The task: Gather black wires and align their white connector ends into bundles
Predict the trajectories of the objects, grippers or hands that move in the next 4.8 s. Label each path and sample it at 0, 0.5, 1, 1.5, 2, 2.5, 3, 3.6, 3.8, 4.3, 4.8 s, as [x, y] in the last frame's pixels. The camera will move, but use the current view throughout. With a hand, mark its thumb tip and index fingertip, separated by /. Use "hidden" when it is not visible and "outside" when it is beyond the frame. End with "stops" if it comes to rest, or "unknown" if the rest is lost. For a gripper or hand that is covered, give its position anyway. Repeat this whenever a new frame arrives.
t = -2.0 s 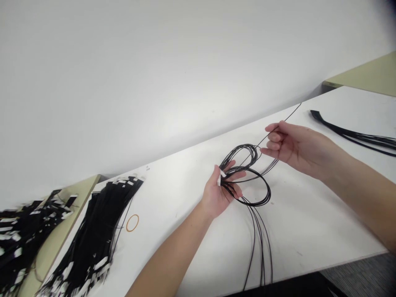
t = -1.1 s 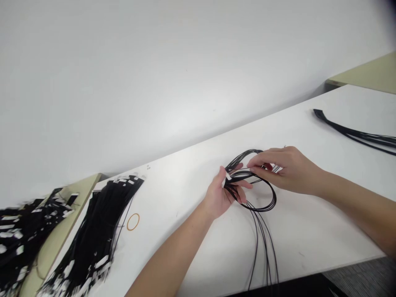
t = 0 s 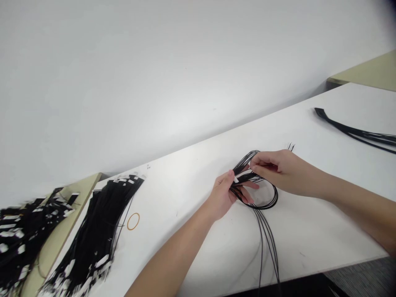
looped black wire harness with white connectors: [252, 179] [254, 178] [253, 177] [254, 178] [243, 171] [242, 170] [242, 170] [242, 171] [243, 171] [245, 173] [248, 174]
left hand: [232, 169]/[250, 167] [235, 171]/[252, 170] [234, 170]/[253, 174] [232, 169]/[253, 175] [216, 163]/[229, 156] [215, 163]/[225, 155] [215, 164]/[224, 155] [216, 163]/[225, 155] [217, 162]/[228, 156] [218, 163]/[234, 159] [220, 164]/[239, 161]
right hand: [253, 168]/[254, 175] [254, 166]/[258, 177] [250, 170]/[252, 175] [248, 173]/[251, 178] [259, 167]/[266, 174] [253, 174]/[256, 181] [245, 184]/[245, 191] [246, 173]/[243, 175] [257, 155]/[258, 159] [285, 121]/[276, 124] [261, 169]/[260, 175]

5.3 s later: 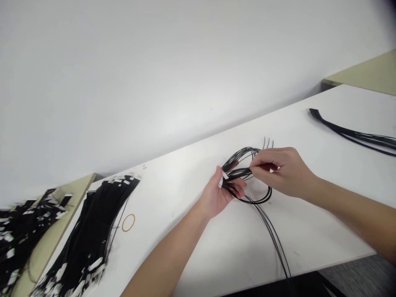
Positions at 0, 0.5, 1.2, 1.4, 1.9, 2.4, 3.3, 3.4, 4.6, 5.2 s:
looped black wire harness with white connectors: [245, 176] [246, 177] [247, 177] [247, 177] [247, 176] [248, 177] [249, 177] [249, 177] [239, 171] [241, 172]
left hand: [218, 166]/[240, 164] [224, 169]/[246, 174] [223, 168]/[247, 179] [224, 168]/[247, 178] [224, 169]/[248, 176] [227, 170]/[249, 178] [228, 171]/[249, 178] [229, 171]/[249, 180] [211, 164]/[227, 157] [212, 164]/[229, 158]
right hand: [259, 169]/[258, 176] [254, 166]/[259, 174] [248, 169]/[245, 168] [249, 168]/[245, 169] [249, 168]/[247, 170] [249, 169]/[250, 176] [248, 172]/[246, 177] [248, 172]/[247, 178] [242, 176]/[239, 177] [282, 135]/[274, 142]

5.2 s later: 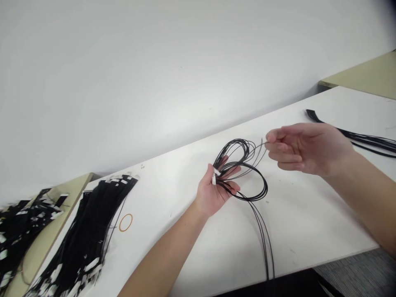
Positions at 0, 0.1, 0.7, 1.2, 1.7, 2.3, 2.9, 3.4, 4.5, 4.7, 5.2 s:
looped black wire harness with white connectors: [239, 171] [240, 171] [242, 175] [245, 177] [246, 177] [247, 177] [247, 177] [249, 176] [237, 169] stops
left hand: [211, 163]/[228, 158] [212, 163]/[229, 158] [216, 165]/[237, 163] [219, 166]/[244, 168] [223, 167]/[246, 172] [228, 170]/[247, 177] [227, 171]/[247, 178] [228, 171]/[249, 180] [210, 163]/[224, 155] stops
right hand: [279, 135]/[271, 141] [289, 123]/[276, 120] [256, 163]/[251, 161] [251, 168]/[246, 171] [250, 167]/[248, 172] [251, 168]/[253, 175] [250, 169]/[249, 176] [244, 172]/[245, 179] [247, 183]/[255, 188] [244, 185]/[247, 189] [245, 186]/[247, 193]

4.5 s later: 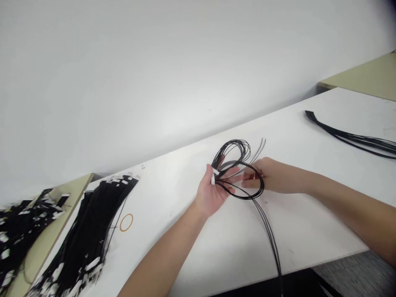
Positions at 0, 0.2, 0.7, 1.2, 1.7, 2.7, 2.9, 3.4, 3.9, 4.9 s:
looped black wire harness with white connectors: [236, 170] [236, 169] [237, 170] [236, 171] [237, 171] [240, 173] [243, 175] [244, 176] [245, 176] [250, 177]
left hand: [210, 163]/[224, 156] [210, 163]/[224, 156] [210, 163]/[223, 156] [209, 163]/[225, 157] [211, 163]/[228, 158] [215, 165]/[236, 165] [219, 167]/[243, 179] [221, 169]/[245, 179] [223, 170]/[245, 181] [232, 176]/[250, 179]
right hand: [246, 183]/[254, 189] [243, 185]/[246, 189] [244, 186]/[246, 193] [240, 177]/[246, 184] [262, 145]/[259, 149] [250, 161]/[255, 163] [247, 171]/[251, 177] [249, 175]/[253, 181] [246, 178]/[254, 184] [245, 173]/[255, 176]

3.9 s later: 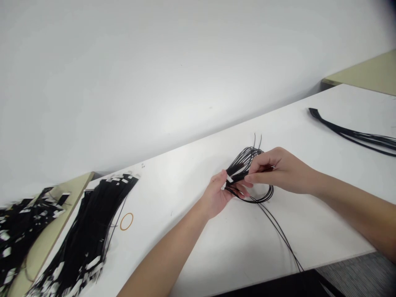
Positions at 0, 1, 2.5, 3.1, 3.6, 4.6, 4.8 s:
looped black wire harness with white connectors: [247, 176] [253, 177] [249, 175] [248, 173] [249, 174] [238, 169] [237, 169]
left hand: [225, 170]/[247, 181] [234, 175]/[253, 179] [228, 170]/[249, 176] [227, 170]/[248, 174] [230, 172]/[250, 176] [211, 162]/[226, 155] [209, 162]/[222, 154]
right hand: [249, 178]/[258, 184] [248, 172]/[258, 176] [247, 162]/[252, 171] [247, 166]/[252, 175] [245, 168]/[252, 178] [259, 141]/[253, 146] [242, 170]/[241, 171]

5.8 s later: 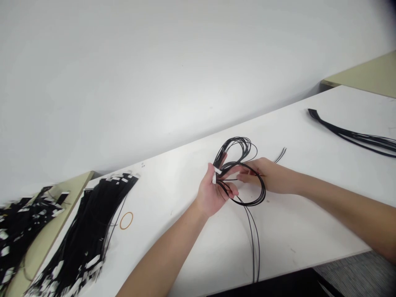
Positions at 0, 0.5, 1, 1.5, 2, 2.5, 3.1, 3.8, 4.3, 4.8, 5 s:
looped black wire harness with white connectors: [238, 171] [238, 170] [238, 171] [241, 173] [243, 176] [246, 178] stops
left hand: [211, 162]/[225, 155] [210, 162]/[225, 155] [212, 162]/[226, 155] [213, 163]/[231, 158] [216, 164]/[236, 161] [218, 165]/[241, 165] stops
right hand: [242, 176]/[250, 186] [241, 172]/[252, 177] [257, 163]/[257, 165] [279, 115]/[270, 127] [251, 168]/[249, 170] [248, 164]/[252, 170] [249, 164]/[253, 170] [249, 164]/[253, 170] [250, 164]/[252, 170] stops

